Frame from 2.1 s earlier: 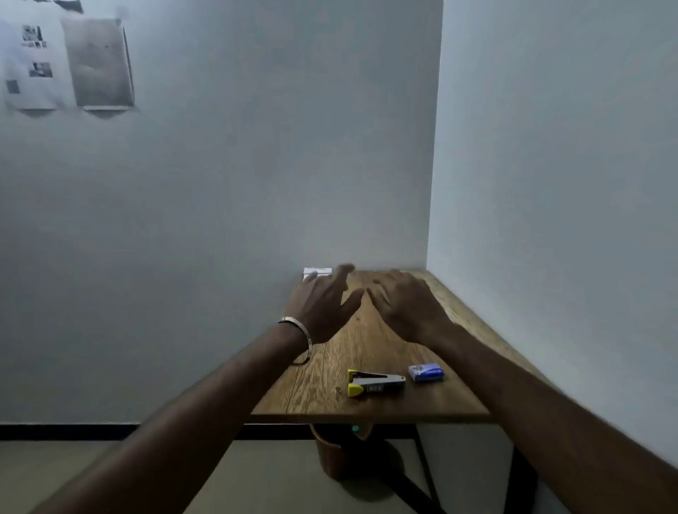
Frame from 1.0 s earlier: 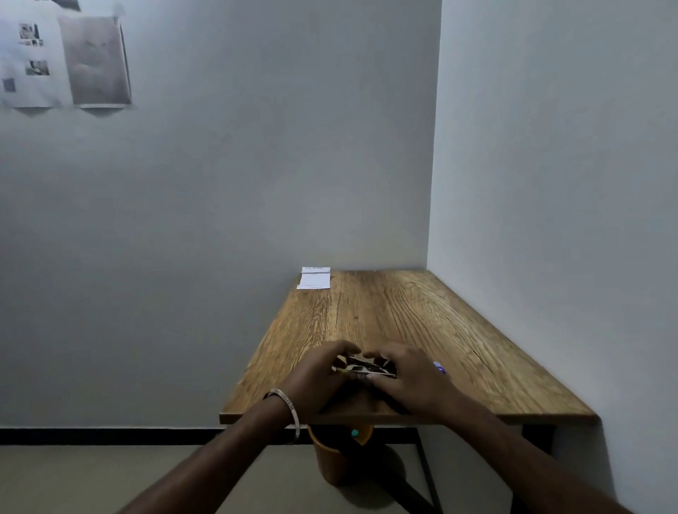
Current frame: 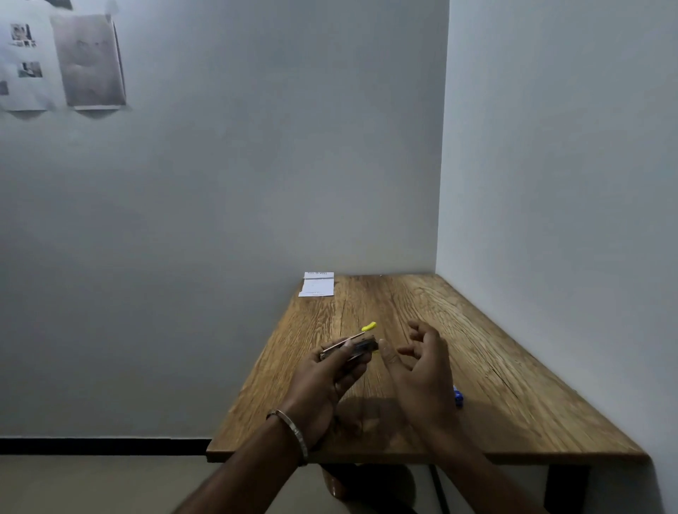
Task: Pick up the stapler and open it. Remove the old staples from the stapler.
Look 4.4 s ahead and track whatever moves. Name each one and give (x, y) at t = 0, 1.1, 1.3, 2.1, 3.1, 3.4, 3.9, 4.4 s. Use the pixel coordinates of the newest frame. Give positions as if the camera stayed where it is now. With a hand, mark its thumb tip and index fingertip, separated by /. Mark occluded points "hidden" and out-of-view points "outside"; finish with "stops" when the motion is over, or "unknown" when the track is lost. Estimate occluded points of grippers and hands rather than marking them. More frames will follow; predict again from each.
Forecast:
yellow-tipped metal stapler: (351, 344) (367, 354) (366, 357) (371, 357) (362, 354) (358, 347) (362, 362) (345, 352)
left hand: (353, 347)/(357, 342) (367, 337)/(378, 337) (366, 334)/(375, 338) (371, 332)/(379, 335) (318, 322)/(338, 329) (315, 326)/(336, 333) (350, 334)/(360, 346) (311, 316)/(354, 348)
right hand: (382, 341)/(401, 321) (362, 355)/(364, 347) (364, 356)/(365, 346) (366, 354)/(368, 344) (393, 348)/(395, 342) (382, 356)/(387, 344) (346, 364)/(343, 333) (352, 359)/(349, 346)

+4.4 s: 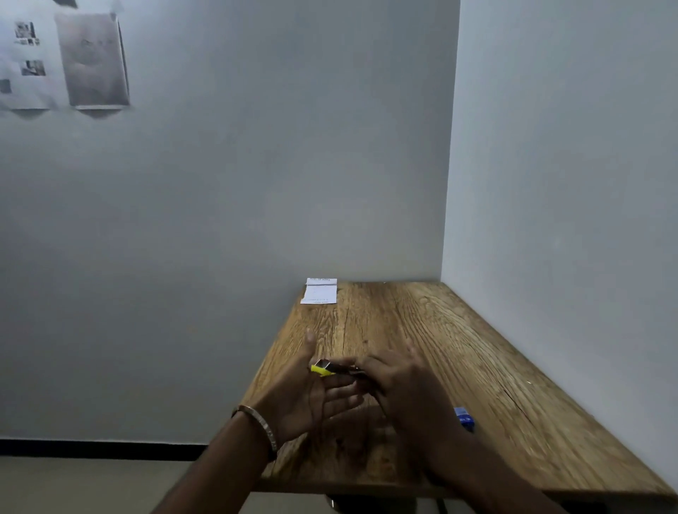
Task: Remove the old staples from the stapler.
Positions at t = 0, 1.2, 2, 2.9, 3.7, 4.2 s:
yellow-tipped metal stapler: (350, 370) (345, 398) (347, 395) (388, 389) (381, 390) (380, 390)
left hand: (314, 330)/(359, 365) (321, 399)/(313, 366) (349, 397)/(353, 379) (393, 384)/(403, 377) (384, 391)/(395, 384) (380, 384)/(384, 378)
right hand: (356, 378)/(354, 364) (362, 389)/(360, 371) (364, 394)/(363, 366) (402, 394)/(392, 384) (398, 387)/(395, 381) (399, 386)/(395, 381)

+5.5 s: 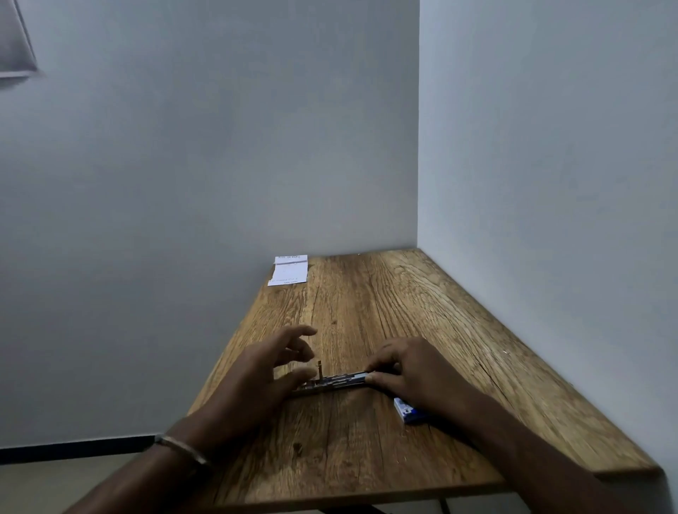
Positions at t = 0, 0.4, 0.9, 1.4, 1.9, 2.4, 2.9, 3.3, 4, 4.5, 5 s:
yellow-tipped metal stapler: (321, 385) (317, 382) (316, 384) (318, 384) (319, 384) (320, 384) (307, 362) (309, 342) (313, 350) (307, 344) (292, 338)
short strip of staples: hidden hidden hidden hidden hidden hidden hidden hidden hidden (317, 366) (367, 354)
left hand: (312, 372)/(316, 328) (308, 384)/(318, 360) (308, 385)/(316, 360) (308, 387)/(317, 360) (313, 387)/(320, 369) (315, 387)/(321, 370) (304, 364)/(311, 350) (286, 357)/(301, 344) (288, 353)/(298, 342) (293, 352)/(296, 341) (291, 345)/(287, 335)
right hand: (364, 376)/(363, 368) (359, 378)/(352, 365) (350, 390)/(335, 374) (350, 385)/(333, 376) (345, 383)/(331, 376) (340, 384)/(324, 370) (363, 340)/(369, 342) (349, 335)/(313, 330) (360, 338)/(311, 335) (362, 337)/(317, 340) (367, 356)/(358, 328)

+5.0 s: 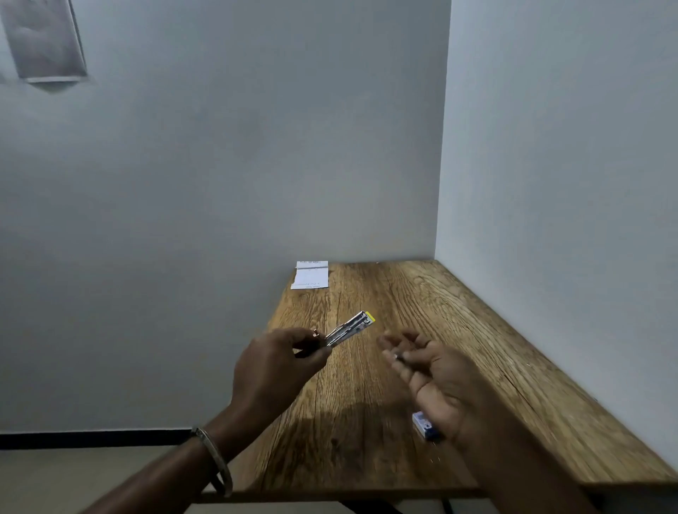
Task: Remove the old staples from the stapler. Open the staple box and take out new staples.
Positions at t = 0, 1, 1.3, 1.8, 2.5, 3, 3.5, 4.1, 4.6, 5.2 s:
yellow-tipped metal stapler: (328, 340) (353, 382) (353, 384) (356, 384) (339, 388) stops
short strip of staples: (400, 359) (435, 368) stops
strip of staples: hidden hidden hidden hidden hidden hidden hidden hidden (447, 410) (449, 373)
left hand: (330, 347)/(325, 337) (349, 386)/(352, 377) (349, 388)/(352, 383) (354, 391)/(345, 381) (398, 378)/(404, 391) (385, 397)/(376, 386) (419, 433)/(422, 401) stops
right hand: (401, 361)/(393, 334) (440, 372)/(434, 364) (443, 366)/(438, 356) (447, 433)/(429, 389) (435, 433)/(422, 396) (424, 432)/(413, 395) (452, 428)/(441, 400) (445, 418)/(436, 411) (447, 414)/(443, 405) (455, 379)/(443, 374)

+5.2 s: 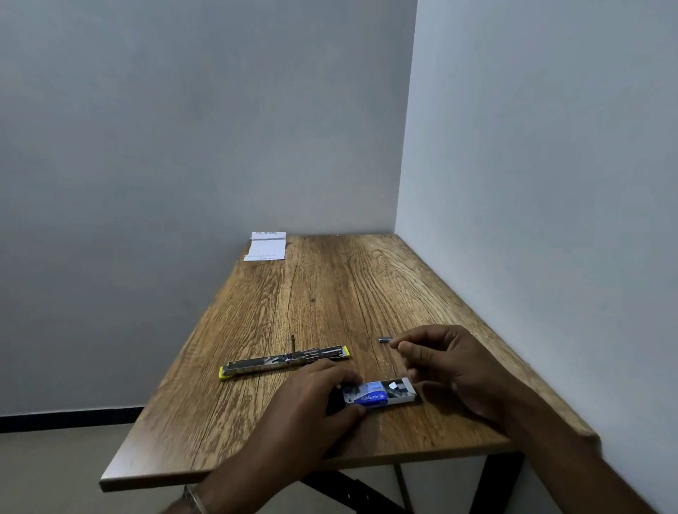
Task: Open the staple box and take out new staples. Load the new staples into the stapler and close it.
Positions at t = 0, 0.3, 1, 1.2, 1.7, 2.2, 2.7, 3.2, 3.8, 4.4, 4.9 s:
strip of staples: (396, 343) (391, 334) (314, 346) (307, 349) (303, 350) (306, 349) (308, 351) (321, 348) hidden hidden hidden
left hand: (366, 404)/(368, 373) (346, 385)/(346, 360) (280, 366)/(276, 341) (281, 366)/(277, 345) (277, 361)/(278, 347) (278, 362)/(279, 349) (276, 361)/(278, 347) (276, 362)/(275, 349) (278, 364)/(280, 337) (277, 364)/(280, 352) (278, 364)/(281, 353)
right hand: (401, 349)/(391, 345) (397, 332)/(384, 330) (314, 341)/(311, 338) (310, 344)/(307, 341) (307, 347)/(304, 343) (310, 351)/(305, 344) (318, 354)/(309, 349) (345, 348)/(335, 341) (311, 333)/(296, 317) (303, 357)/(296, 343) (306, 354)/(301, 345)

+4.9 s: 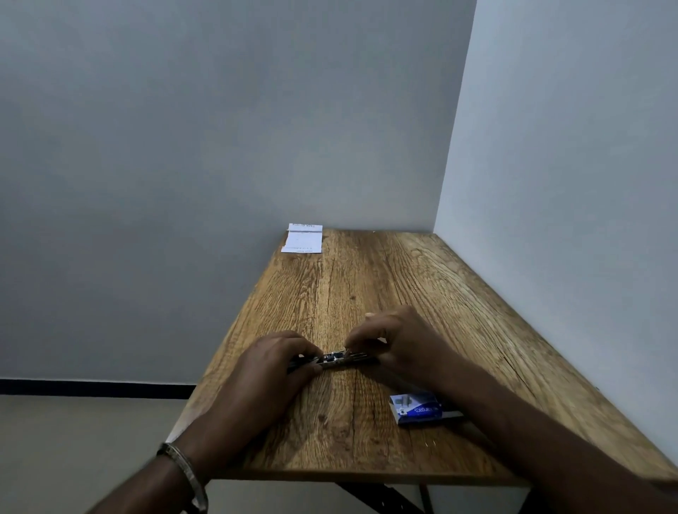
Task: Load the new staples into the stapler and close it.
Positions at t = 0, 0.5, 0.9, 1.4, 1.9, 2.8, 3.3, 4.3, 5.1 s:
yellow-tipped metal stapler: (331, 360) (329, 360) (329, 359) (330, 360) (329, 361) (333, 357) (347, 351) (364, 317) (431, 311)
left hand: (322, 363)/(325, 352) (321, 362)/(326, 350) (321, 362)/(326, 350) (321, 363)/(325, 353) (320, 362)/(325, 351) (279, 377)/(282, 360) (369, 315)/(362, 308) (370, 336)/(367, 326) (371, 276)/(380, 291)
right hand: (352, 355)/(346, 345) (344, 346)/(334, 338) (355, 344)/(347, 334) (356, 345)/(346, 335) (361, 358)/(352, 348) (386, 354)/(378, 332) (386, 354)/(379, 334) (393, 311)/(400, 291) (439, 274)/(403, 288)

